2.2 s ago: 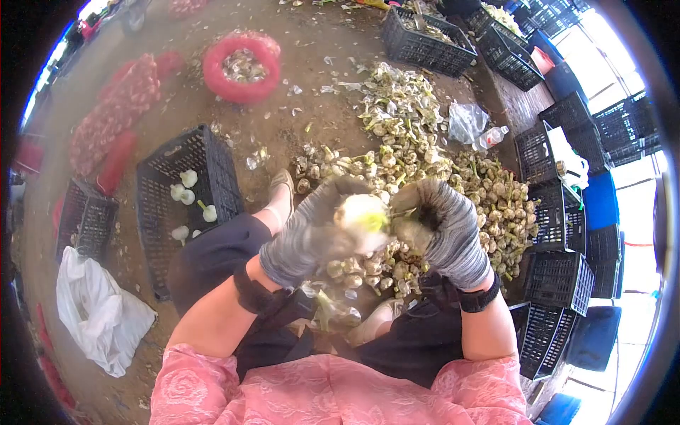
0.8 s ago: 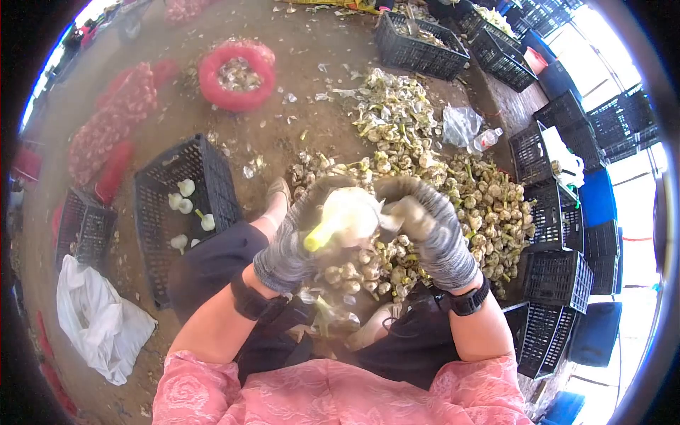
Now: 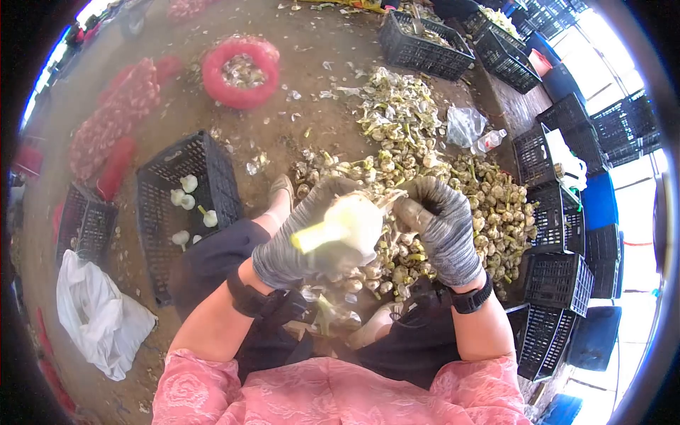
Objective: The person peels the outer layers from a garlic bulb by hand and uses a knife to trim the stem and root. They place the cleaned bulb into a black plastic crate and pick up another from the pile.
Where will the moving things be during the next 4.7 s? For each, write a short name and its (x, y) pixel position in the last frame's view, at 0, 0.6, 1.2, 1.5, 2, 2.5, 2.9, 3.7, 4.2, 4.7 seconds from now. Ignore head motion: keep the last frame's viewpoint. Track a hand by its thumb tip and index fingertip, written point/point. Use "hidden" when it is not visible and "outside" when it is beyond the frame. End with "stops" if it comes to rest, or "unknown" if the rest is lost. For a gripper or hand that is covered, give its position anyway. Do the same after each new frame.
garlic bulb with green stem: (351, 224) (341, 193) (356, 209) (342, 203) (343, 206) (356, 225) (354, 227) (341, 210) (350, 223) (342, 205)
left hand: (362, 261)/(360, 196) (311, 173)/(344, 180) (341, 186)/(359, 193) (310, 169)/(346, 193) (351, 233)/(347, 183) (368, 246)/(362, 201) (363, 281)/(372, 204) (368, 256)/(365, 189) (363, 253)/(370, 205) (338, 208)/(355, 184)
right hand: (402, 205)/(397, 195) (366, 238)/(374, 213) (364, 239)/(361, 215) (363, 258)/(357, 228) (384, 257)/(376, 237) (370, 239)/(372, 221) (384, 225)/(379, 215) (397, 219)/(391, 210) (395, 222)/(384, 210) (409, 218)/(397, 190)

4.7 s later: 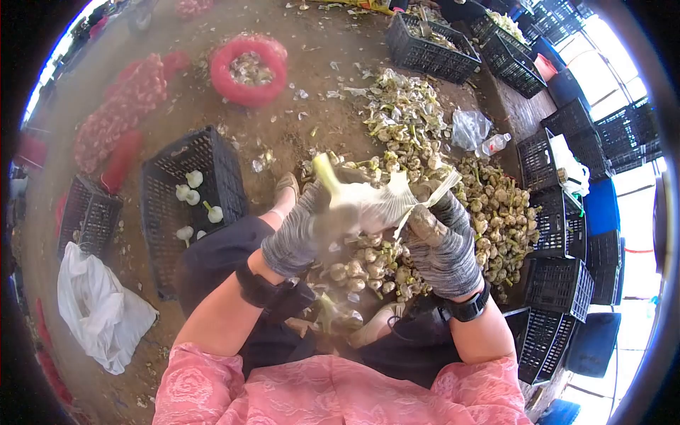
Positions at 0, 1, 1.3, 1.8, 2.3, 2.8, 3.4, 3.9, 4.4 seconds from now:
garlic bulb with green stem: (348, 204) (285, 167) (149, 168) (175, 202) (203, 233) (203, 233) hidden hidden hidden
garlic bulb with dirty skin: hidden hidden hidden (334, 198) (335, 200) (339, 206) (366, 234) (354, 216) (384, 238)
knife with wooden handle: hidden (439, 242) (439, 242) (439, 242) (439, 242) (439, 242) (409, 228) (396, 239) (399, 200)
left hand: (347, 205)/(365, 182) (243, 156)/(267, 140) (139, 158)/(156, 143) (247, 126)/(257, 133) (321, 175)/(312, 153) (329, 178)/(346, 186) (367, 238)/(358, 236) (360, 219)/(354, 215) (390, 259)/(384, 229)
right hand: (417, 216)/(406, 189) (346, 271)/(334, 244) (333, 285)/(332, 282) (331, 214)/(335, 204) (352, 219)/(351, 192) (451, 256)/(458, 247) (413, 255)/(419, 240) (393, 253)/(396, 250) (391, 238)/(388, 235)

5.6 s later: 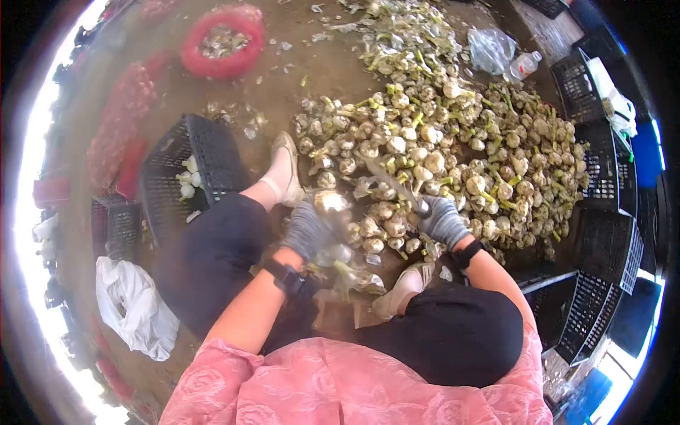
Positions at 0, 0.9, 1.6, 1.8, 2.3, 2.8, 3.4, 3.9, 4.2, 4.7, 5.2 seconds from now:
garlic bulb with dirty skin: (330, 204) hidden (313, 195) stops
garlic bulb with green stem: hidden hidden (368, 197) (360, 203) (355, 198) (349, 201) (351, 208) (358, 206) stops
knife with wooden handle: (397, 188) (467, 194) (370, 207) (362, 217) (358, 212) (353, 215) (369, 209) (441, 212) (476, 189) (491, 186) (491, 187)
left hand: (345, 216)/(332, 195) (351, 206)/(348, 187) (377, 203)/(384, 196) (372, 221)/(375, 204) (360, 216)/(363, 200) (356, 215)/(361, 208) (364, 223)/(366, 216) (338, 219)/(336, 209) (328, 199)/(329, 194) (307, 236)/(302, 233) (360, 237)/(369, 218)
right hand: (414, 215)/(418, 208) (467, 227)/(477, 216) (404, 233)/(403, 215) (397, 238)/(400, 222) (389, 232)/(399, 221) (387, 233)/(395, 223) (392, 232)/(399, 218) (430, 225)/(439, 220) (469, 221)/(481, 217) (491, 219)/(502, 214) (482, 219)/(489, 209)

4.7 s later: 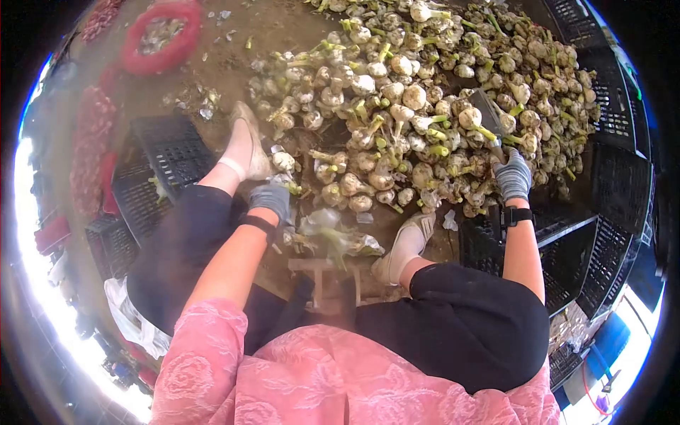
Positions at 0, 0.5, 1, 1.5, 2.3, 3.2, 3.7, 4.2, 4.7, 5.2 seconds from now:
garlic bulb with green stem: (338, 161) (338, 161) (331, 160) (353, 200) (277, 216) (264, 208) (250, 226) (263, 260) (249, 209) (247, 215)
left hand: (281, 209)/(278, 207) (342, 198)/(348, 174) (341, 190)/(327, 164) (332, 318)/(352, 222) (187, 328)/(254, 228) (198, 283)/(199, 199) (220, 345)/(160, 227) (194, 390)/(168, 281) (201, 323)/(143, 246) (195, 299)/(178, 286)
right hand: (494, 159)/(507, 151) (482, 161)/(490, 148) (582, 217)/(585, 202) (347, 362)/(401, 288) (239, 306)/(229, 269) (218, 263)/(207, 209) (222, 345)/(165, 318) (180, 295)/(177, 243) (221, 336)/(155, 272) (213, 333)/(159, 319)

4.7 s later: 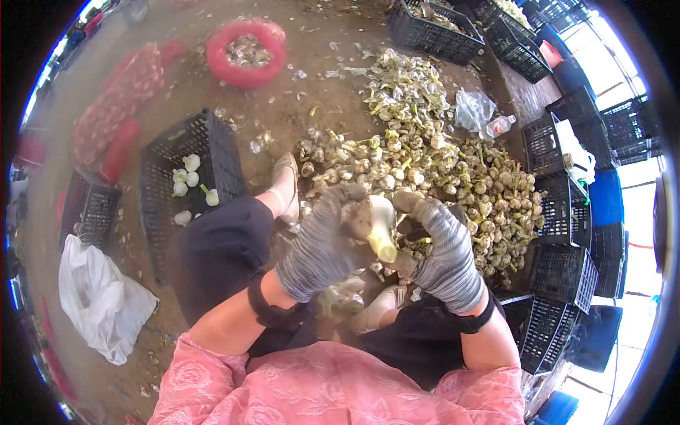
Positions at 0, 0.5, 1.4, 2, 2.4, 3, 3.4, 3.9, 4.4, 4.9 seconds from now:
garlic bulb with green stem: (371, 218) (341, 221) (405, 198) (379, 212) (378, 211) (398, 195) (392, 204) (411, 193) (287, 197) (179, 206)
left hand: (382, 248)/(368, 196) (366, 241)/(374, 225) (369, 271)/(374, 254) (345, 206)/(344, 197) (351, 204)/(351, 198) (349, 198)/(352, 185) (356, 216)/(355, 201) (355, 230)/(365, 196) (178, 156)/(199, 149) (263, 153)/(279, 161)
right hand: (394, 255)/(398, 206) (395, 250)/(395, 225) (438, 206)/(427, 183) (394, 229)/(394, 201) (396, 226)/(392, 204) (406, 227)/(402, 215) (396, 235)/(394, 226) (421, 205)/(402, 187) (398, 204)/(395, 200) (377, 251)/(383, 240)

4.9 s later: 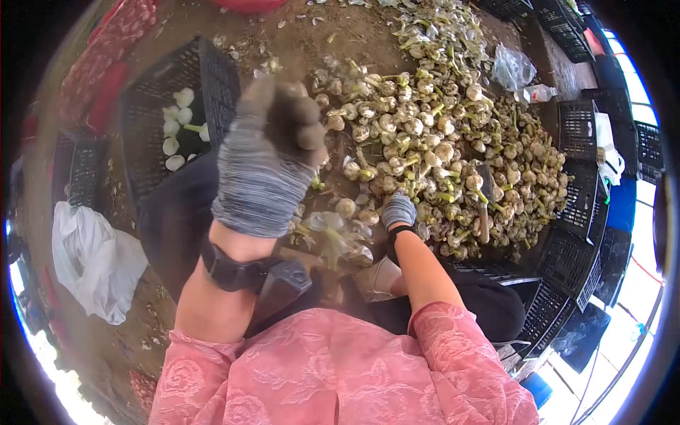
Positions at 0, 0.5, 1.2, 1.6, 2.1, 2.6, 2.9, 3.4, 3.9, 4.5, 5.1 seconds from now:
garlic bulb with thick stem: (396, 195) (414, 189) (406, 207) (391, 210) (393, 187) (387, 191) (389, 184) (403, 193) (416, 241) (374, 195) (141, 113)
left hand: (264, 82)/(289, 95) (423, 231)/(425, 152) (428, 265)/(422, 167) (354, 149)/(439, 176) (404, 203)/(420, 142) (387, 185)/(408, 149) (409, 265)/(390, 108) (416, 261)/(416, 144) (418, 311)/(448, 184) (354, 160)/(405, 140) (106, 116)/(126, 92)
right hand: (395, 203)/(402, 192) (447, 179)/(418, 176) (434, 228)/(440, 185) (450, 218)/(445, 188) (473, 220)/(459, 175) (536, 185)/(522, 152) (395, 262)/(386, 226) (442, 233)/(450, 216) (481, 219)/(471, 186) (518, 183)/(498, 178) (361, 279)/(349, 259)

